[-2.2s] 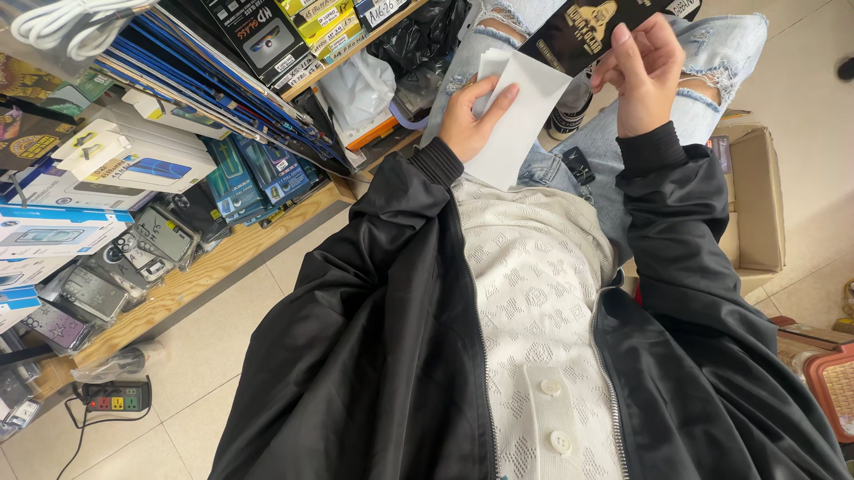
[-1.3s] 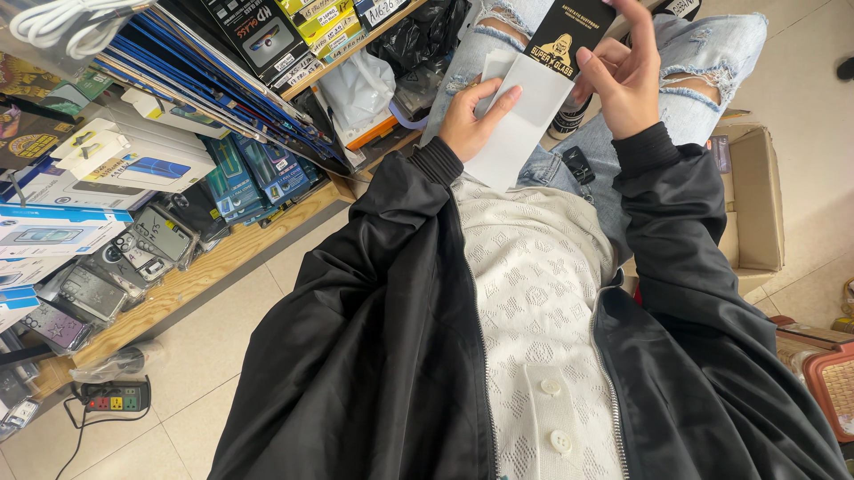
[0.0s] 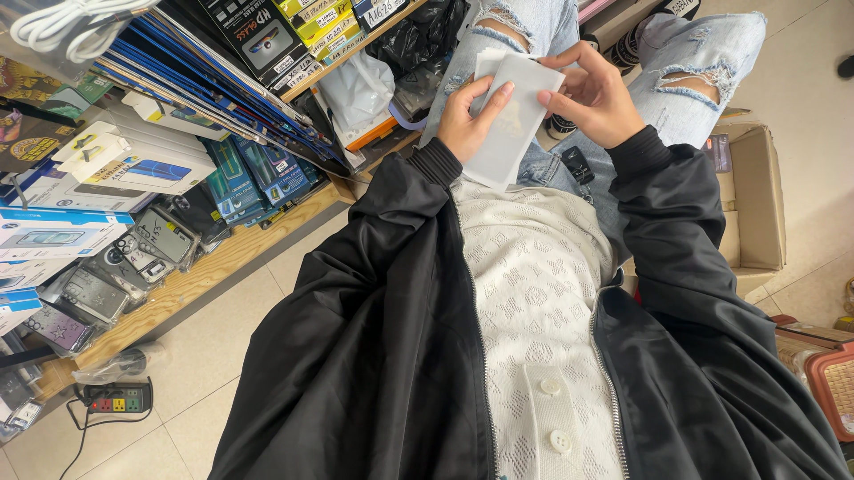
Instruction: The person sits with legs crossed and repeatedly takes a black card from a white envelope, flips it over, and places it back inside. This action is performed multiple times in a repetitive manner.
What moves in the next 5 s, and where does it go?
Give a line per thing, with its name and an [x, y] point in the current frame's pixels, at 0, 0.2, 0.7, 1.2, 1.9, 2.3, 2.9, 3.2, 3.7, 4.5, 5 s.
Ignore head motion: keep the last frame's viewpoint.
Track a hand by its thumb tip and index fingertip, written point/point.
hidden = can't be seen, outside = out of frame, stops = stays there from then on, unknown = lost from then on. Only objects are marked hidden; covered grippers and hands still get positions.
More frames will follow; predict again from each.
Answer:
white translucent envelope: [512, 119] [512, 119] [524, 108] [586, 70] [701, 258] [698, 235] [708, 208] stops
stack of white envelopes: [494, 109] [493, 110] [494, 118] [499, 119] [510, 121] [506, 121] [500, 123] [505, 123] [506, 122] [517, 120] [516, 124]
left hand: [510, 87]/[512, 102] [511, 88]/[513, 102] [513, 92]/[517, 98] [515, 93]/[522, 97] [521, 92]/[529, 99] [516, 91]/[526, 99] [496, 91]/[517, 90] [511, 94]/[511, 76] [513, 99]/[503, 63] [527, 123]/[522, 94] [530, 129]/[520, 105]
right hand: [539, 95]/[548, 73] [539, 96]/[551, 79] [553, 73]/[563, 51] [589, 70]/[590, 56] [710, 256]/[724, 246] [708, 260]/[702, 260] [793, 71]/[792, 63] [562, 55]/[555, 59] [544, 73]/[547, 78] [567, 56]/[568, 75] [550, 73]/[554, 85]

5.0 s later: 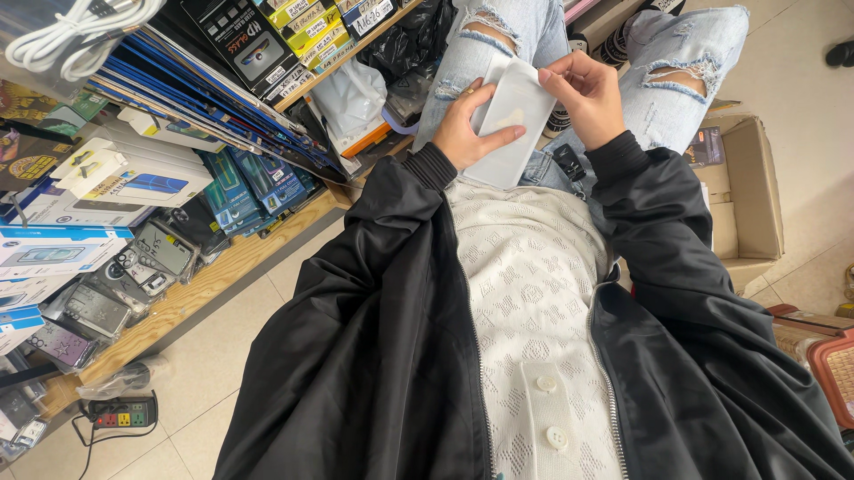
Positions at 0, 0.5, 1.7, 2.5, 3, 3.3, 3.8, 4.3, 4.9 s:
stack of white envelopes: [510, 123] [518, 123] [513, 104] [507, 119] [495, 117] [492, 113] [507, 120] stops
black card with gold print: hidden [545, 58] [638, 24] [547, 60] [529, 44] [526, 39] [545, 59] stops
left hand: [523, 128]/[513, 104] [522, 134]/[516, 101] [502, 98]/[508, 97] [508, 103]/[512, 108] [496, 90]/[498, 105] [493, 89]/[494, 106] [508, 103]/[513, 107] stops
right hand: [542, 71]/[545, 83] [568, 48]/[567, 62] [702, 11]/[688, 29] [600, 33]/[599, 23] [532, 85]/[529, 39] [517, 104]/[497, 71] [585, 45]/[584, 1] [532, 88]/[512, 52] [550, 72]/[534, 33]

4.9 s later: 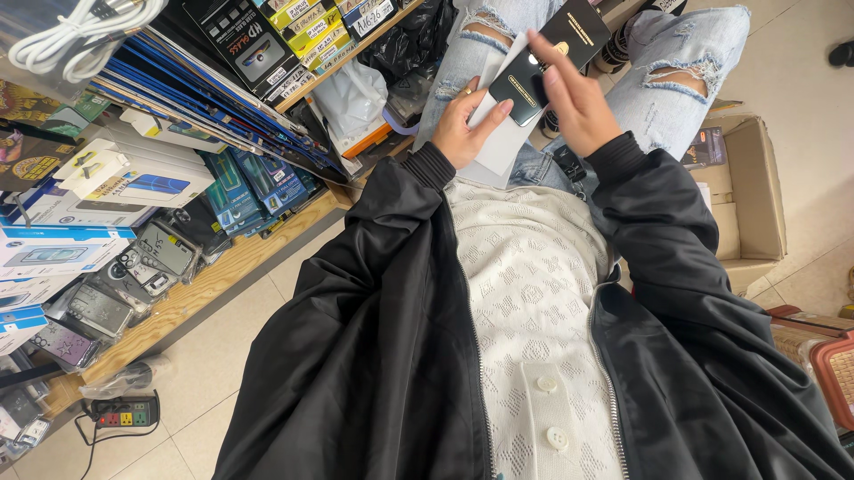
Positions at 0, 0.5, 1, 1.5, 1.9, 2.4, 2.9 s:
stack of white envelopes: [507, 120] [498, 117] [504, 120] [488, 110] stops
black card with gold print: [548, 59] [540, 49] [546, 58] [519, 36] [539, 49] [534, 46] [528, 39]
left hand: [508, 104]/[513, 102] [499, 96]/[499, 105] [504, 102]/[510, 104] [488, 86]/[494, 93] [498, 96]/[499, 107] [494, 91]/[497, 100] [491, 90]/[501, 92]
right hand: [550, 72]/[534, 33] [533, 91]/[509, 62] [592, 44]/[583, 3] [517, 104]/[493, 75] [581, 51]/[571, 10] [555, 71]/[540, 33] [530, 90]/[507, 59]

